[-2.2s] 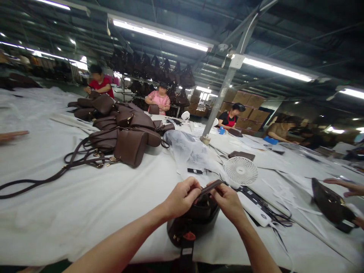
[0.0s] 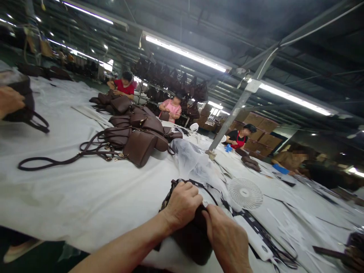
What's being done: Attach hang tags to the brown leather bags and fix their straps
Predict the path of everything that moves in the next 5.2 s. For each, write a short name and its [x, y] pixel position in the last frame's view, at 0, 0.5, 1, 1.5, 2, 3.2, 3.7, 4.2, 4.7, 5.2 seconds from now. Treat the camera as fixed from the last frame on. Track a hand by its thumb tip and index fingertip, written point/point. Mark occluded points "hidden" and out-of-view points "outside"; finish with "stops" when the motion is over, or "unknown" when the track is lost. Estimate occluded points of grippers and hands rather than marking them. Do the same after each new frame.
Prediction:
brown leather bag: [191, 230] [185, 213] [182, 217] [175, 220] [177, 215] [174, 217] [174, 220] [173, 220] [174, 215] [189, 220]
left hand: [202, 199]/[197, 203] [177, 177]/[178, 181] [174, 192]/[173, 197] [169, 191]/[170, 197] [170, 194]/[170, 198] [169, 201]/[173, 194] [172, 200]/[176, 194] [169, 199]/[176, 195] [170, 199]/[177, 194] [184, 217]/[190, 215]
right hand: [207, 209]/[209, 215] [205, 215]/[206, 224] unknown

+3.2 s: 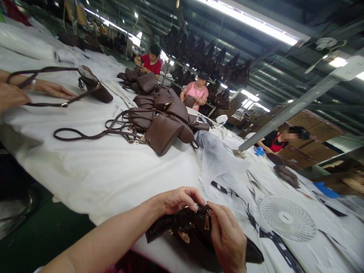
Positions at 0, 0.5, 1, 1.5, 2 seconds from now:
brown leather bag: [202, 237] [202, 239] [200, 240] [202, 234] [224, 250]
left hand: [196, 213]/[202, 204] [198, 210]/[204, 204] [197, 210]/[205, 206] [197, 210]/[206, 205] [216, 243]/[225, 243]
right hand: [213, 214]/[206, 205] [212, 213]/[204, 203] [212, 210]/[204, 203] [215, 212]/[216, 212] [241, 248]/[233, 255]

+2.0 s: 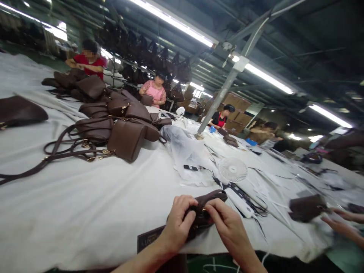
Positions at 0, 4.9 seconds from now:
brown leather bag: [199, 214] [146, 134]
right hand: [208, 205]/[205, 213] [274, 209]/[273, 211]

